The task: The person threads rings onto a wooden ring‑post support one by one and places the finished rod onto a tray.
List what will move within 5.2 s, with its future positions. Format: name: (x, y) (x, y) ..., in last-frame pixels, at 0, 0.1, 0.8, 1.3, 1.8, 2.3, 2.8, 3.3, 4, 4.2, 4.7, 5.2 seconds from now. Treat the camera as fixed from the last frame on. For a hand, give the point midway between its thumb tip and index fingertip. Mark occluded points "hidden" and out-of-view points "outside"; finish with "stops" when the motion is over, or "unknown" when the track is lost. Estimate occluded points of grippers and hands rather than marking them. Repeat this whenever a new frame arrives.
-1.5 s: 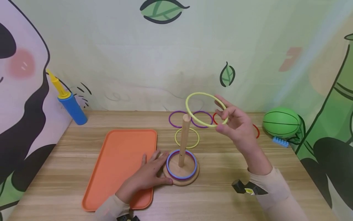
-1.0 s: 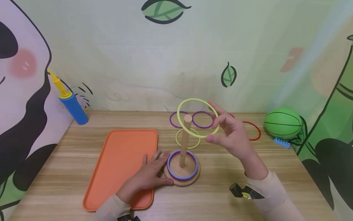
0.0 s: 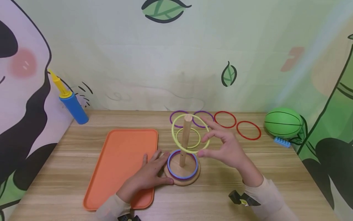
yellow-green plastic ring: (191, 134) (190, 134) (188, 143) (186, 150) (184, 154) (184, 157) (184, 160) (184, 162) (183, 163) stops
right hand: (197, 146) (196, 147) (193, 153) (190, 156) (189, 159) (187, 161) (187, 163) (187, 165) (186, 164) (185, 163) (196, 147) (194, 146)

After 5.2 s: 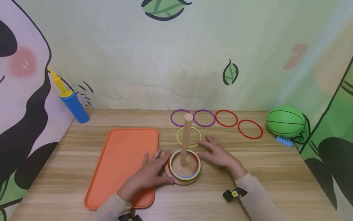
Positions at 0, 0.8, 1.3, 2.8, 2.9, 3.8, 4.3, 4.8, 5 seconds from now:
yellow-green plastic ring: (189, 137) (207, 146) (208, 144) (212, 131) (211, 131) (213, 125) (213, 120) (214, 115) (214, 113)
right hand: (195, 145) (207, 153) (207, 148) (213, 138) (213, 138) (215, 135) (218, 130) (220, 126) (220, 124)

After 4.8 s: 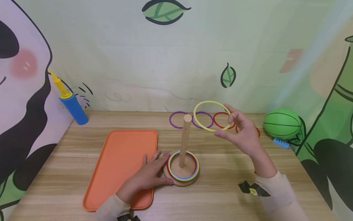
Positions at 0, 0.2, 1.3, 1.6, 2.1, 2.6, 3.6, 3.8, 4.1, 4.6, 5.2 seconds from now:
yellow-green plastic ring: (212, 116) (212, 114) (212, 109) (209, 111) (204, 112) (197, 118) (194, 127) (194, 129) (194, 131) (191, 135) (190, 141)
right hand: (218, 127) (218, 126) (218, 122) (216, 124) (211, 126) (205, 131) (202, 139) (202, 140) (202, 143) (200, 146) (197, 151)

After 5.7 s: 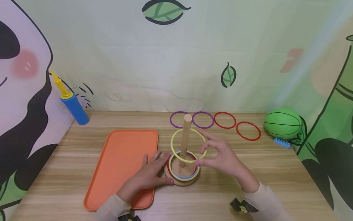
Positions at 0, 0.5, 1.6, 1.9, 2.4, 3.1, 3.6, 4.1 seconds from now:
yellow-green plastic ring: (189, 145) (188, 148) (185, 157) (184, 160) (184, 164) stops
right hand: (195, 156) (193, 159) (189, 163) (188, 167) (188, 170) (188, 157) (218, 133) (234, 139)

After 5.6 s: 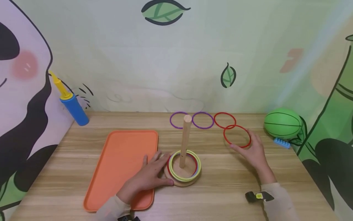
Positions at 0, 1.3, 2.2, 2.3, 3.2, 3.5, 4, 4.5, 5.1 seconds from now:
red plastic ring: (237, 136) (233, 130) (229, 123) (229, 122) (223, 114) (220, 112) (214, 109) (204, 113) (193, 128)
right hand: (232, 135) (228, 129) (225, 122) (224, 121) (220, 114) (218, 112) (213, 111) (204, 115) (193, 127)

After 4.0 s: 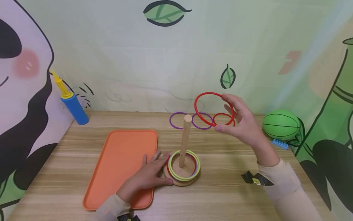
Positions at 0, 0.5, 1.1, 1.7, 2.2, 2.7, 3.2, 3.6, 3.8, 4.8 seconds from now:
red plastic ring: (215, 109) (205, 113) (193, 127) (190, 140) (188, 149) (187, 155) (185, 157) (186, 159) (185, 161) (184, 164)
right hand: (212, 112) (204, 115) (193, 127) (191, 138) (189, 146) (187, 152) (186, 154) (186, 155) (185, 157) (186, 159)

